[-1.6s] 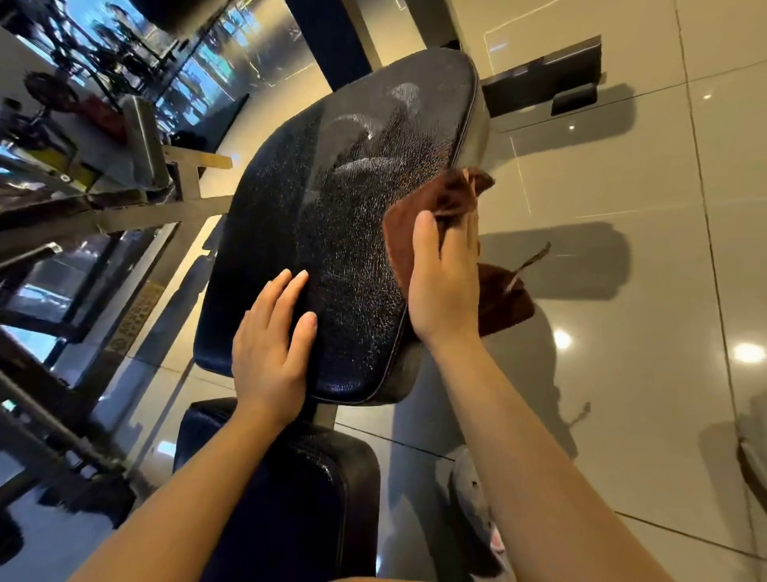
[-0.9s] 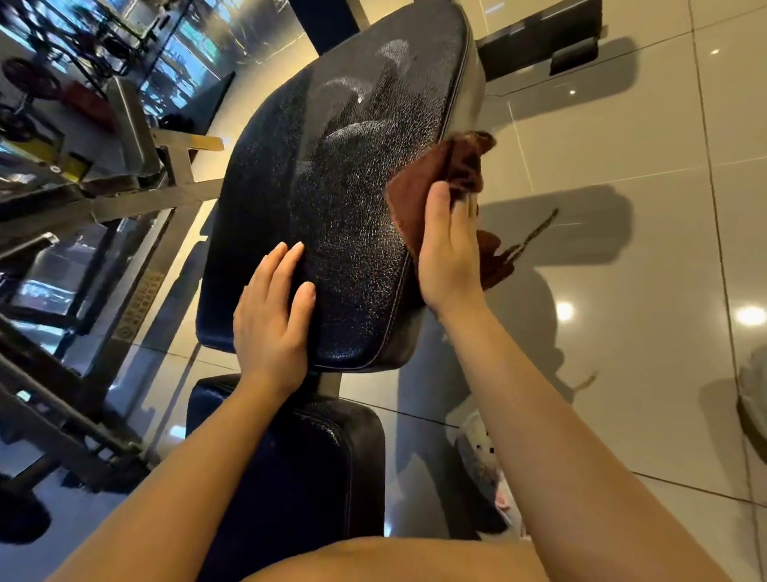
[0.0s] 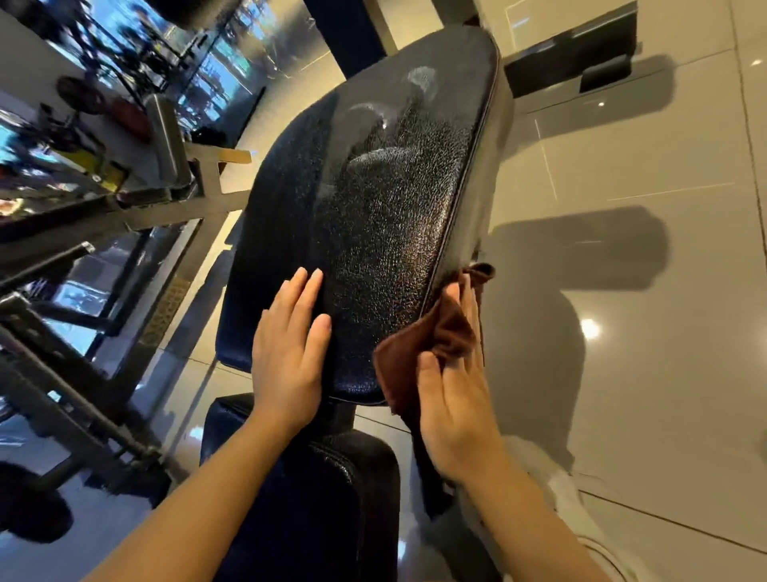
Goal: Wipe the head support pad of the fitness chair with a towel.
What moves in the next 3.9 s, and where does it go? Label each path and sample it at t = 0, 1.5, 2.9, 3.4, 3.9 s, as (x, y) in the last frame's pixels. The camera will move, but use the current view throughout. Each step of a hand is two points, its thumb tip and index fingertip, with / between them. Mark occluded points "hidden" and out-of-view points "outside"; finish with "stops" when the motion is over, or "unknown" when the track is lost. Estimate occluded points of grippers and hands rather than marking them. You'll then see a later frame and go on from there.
brown towel: (429, 344) (474, 210) (529, 71) (530, 115) (532, 183)
left hand: (322, 314)/(316, 268) (328, 304)/(318, 261) (330, 282)/(314, 248) (334, 281)/(308, 260) (486, 167)/(508, 172)
right hand: (424, 345)/(448, 287) (466, 207)/(470, 187) (524, 70)/(524, 46) unknown

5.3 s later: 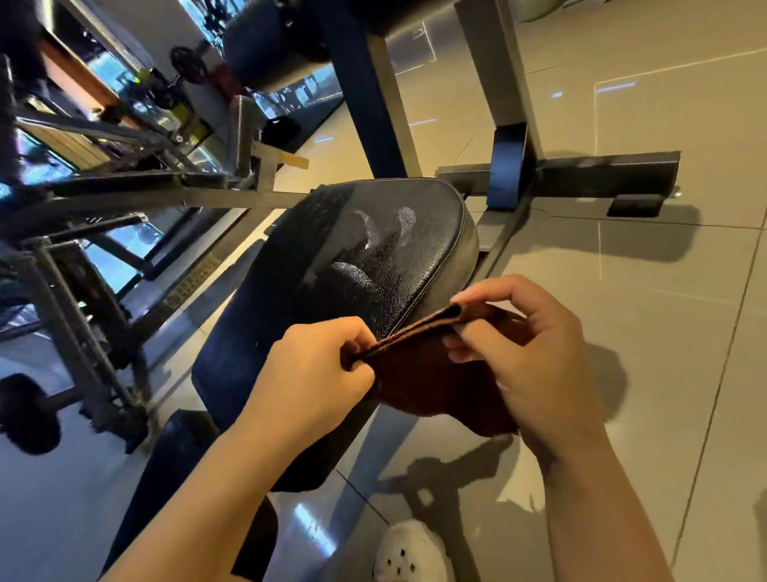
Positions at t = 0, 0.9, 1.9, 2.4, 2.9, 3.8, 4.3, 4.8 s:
brown towel: (443, 370) (470, 292) (490, 274) (498, 267) (454, 352) (431, 381) (476, 302) (464, 234)
left hand: (368, 364)/(381, 357) (405, 259)/(405, 248) (374, 305)/(368, 267) (346, 316)/(350, 281) (355, 314)/(361, 277) (317, 314)/(327, 277) (355, 327)/(361, 288) (411, 275)/(405, 227)
right hand: (455, 318)/(452, 305) (429, 284)/(466, 246) unknown

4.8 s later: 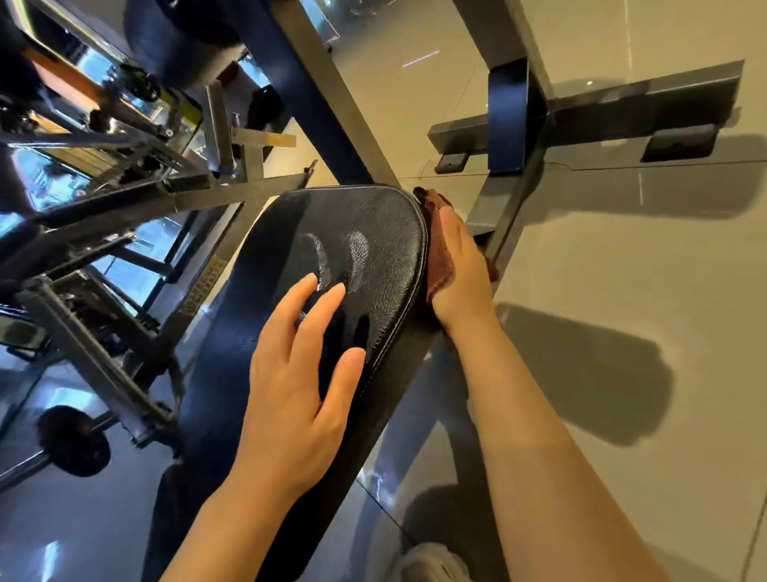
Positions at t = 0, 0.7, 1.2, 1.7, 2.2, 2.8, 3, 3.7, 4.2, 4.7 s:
brown towel: (443, 246) (435, 403) (352, 540) outside outside outside outside outside outside outside
left hand: (356, 350)/(343, 281) (267, 446)/(275, 363) (234, 513)/(243, 486) outside outside outside outside outside outside outside
right hand: (432, 261)/(434, 211) (377, 368)/(431, 327) (303, 529)/(360, 446) outside outside outside outside outside outside outside

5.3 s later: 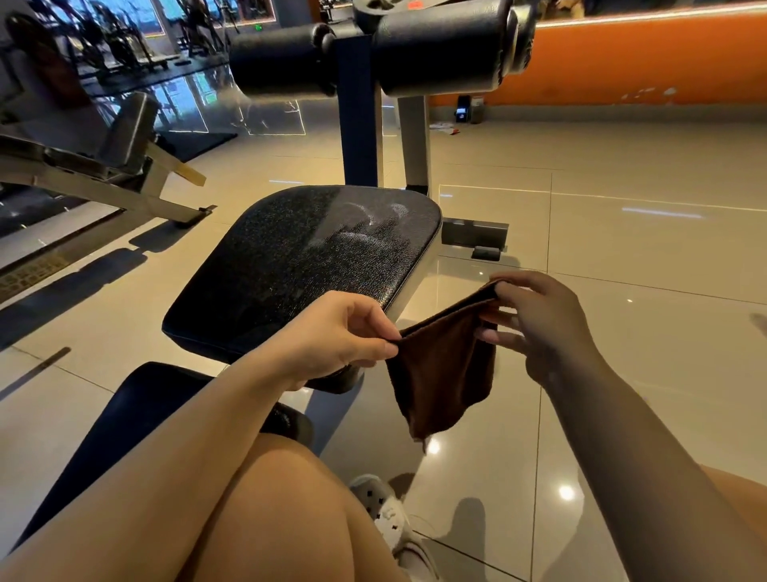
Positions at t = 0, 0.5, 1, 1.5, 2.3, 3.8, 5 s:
brown towel: (441, 362) (374, 360) (401, 342) (433, 274) (459, 249) (462, 248) (412, 303)
left hand: (391, 355)/(394, 344) (334, 359)/(346, 344) (344, 344)/(358, 318) (352, 294)/(367, 281) (405, 235)/(398, 221) (406, 236)/(395, 218) (341, 286)/(339, 284)
right hand: (495, 288)/(488, 276) (404, 315)/(416, 287) (355, 325)/(405, 299) (419, 254)/(438, 246) (441, 221)/(441, 210) (449, 241)/(443, 229) (413, 304)/(421, 266)

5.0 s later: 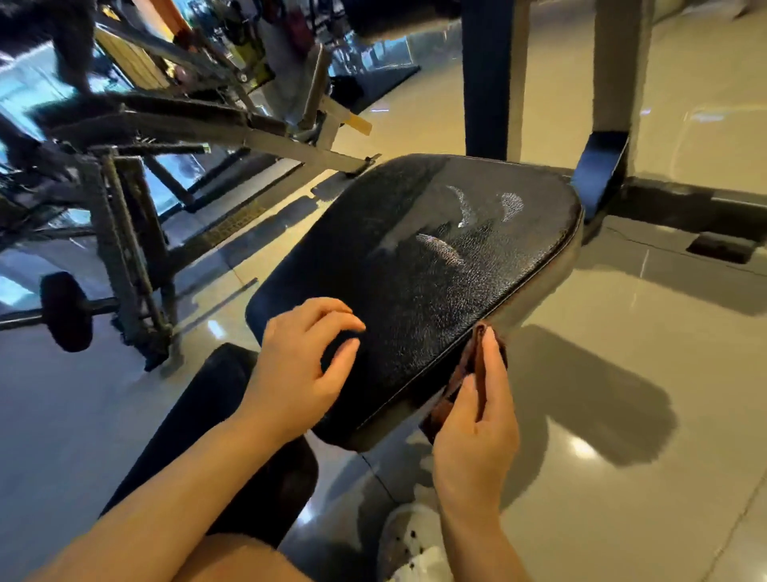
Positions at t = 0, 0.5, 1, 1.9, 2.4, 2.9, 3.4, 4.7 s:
brown towel: (461, 378) (390, 405) (344, 396) (393, 340) (457, 242) (500, 257) (491, 192) (460, 304)
left hand: (357, 336)/(366, 327) (324, 420)/(336, 385) (298, 403)/(299, 376) (283, 340)/(282, 319) (292, 348)/(301, 313) (288, 352)/(296, 318) (295, 347)/(303, 316) (288, 353)/(299, 316)

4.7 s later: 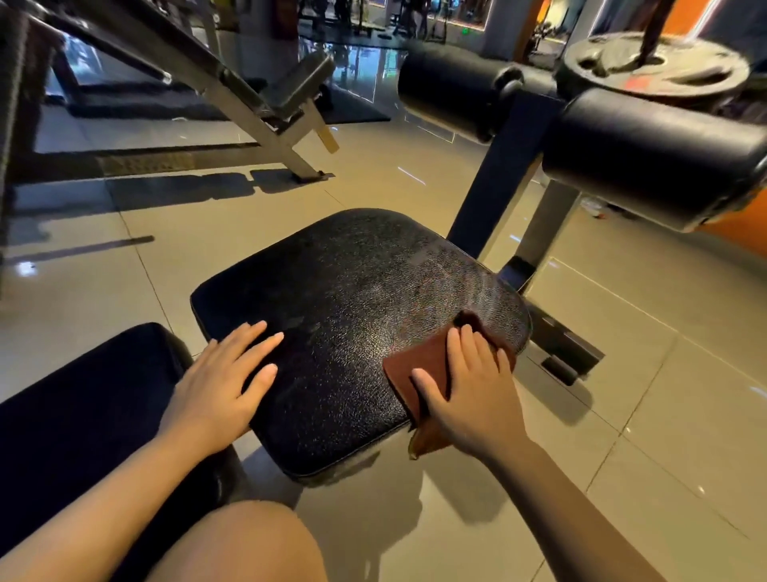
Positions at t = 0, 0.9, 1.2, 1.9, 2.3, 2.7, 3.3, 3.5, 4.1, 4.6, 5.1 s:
brown towel: (441, 372) (460, 346) (459, 372) (461, 373) (459, 369) (453, 377) (466, 288) (442, 311) (495, 324) (483, 275) (482, 320)
right hand: (418, 361)/(453, 318) (438, 348)/(461, 341) (466, 350)/(463, 356) (440, 331)/(472, 305) (407, 379)/(455, 335) (451, 353)/(464, 329) (391, 256)/(408, 239) (343, 292)/(359, 262) (432, 314)/(432, 284) (417, 251)/(433, 240) (430, 319)/(427, 286)

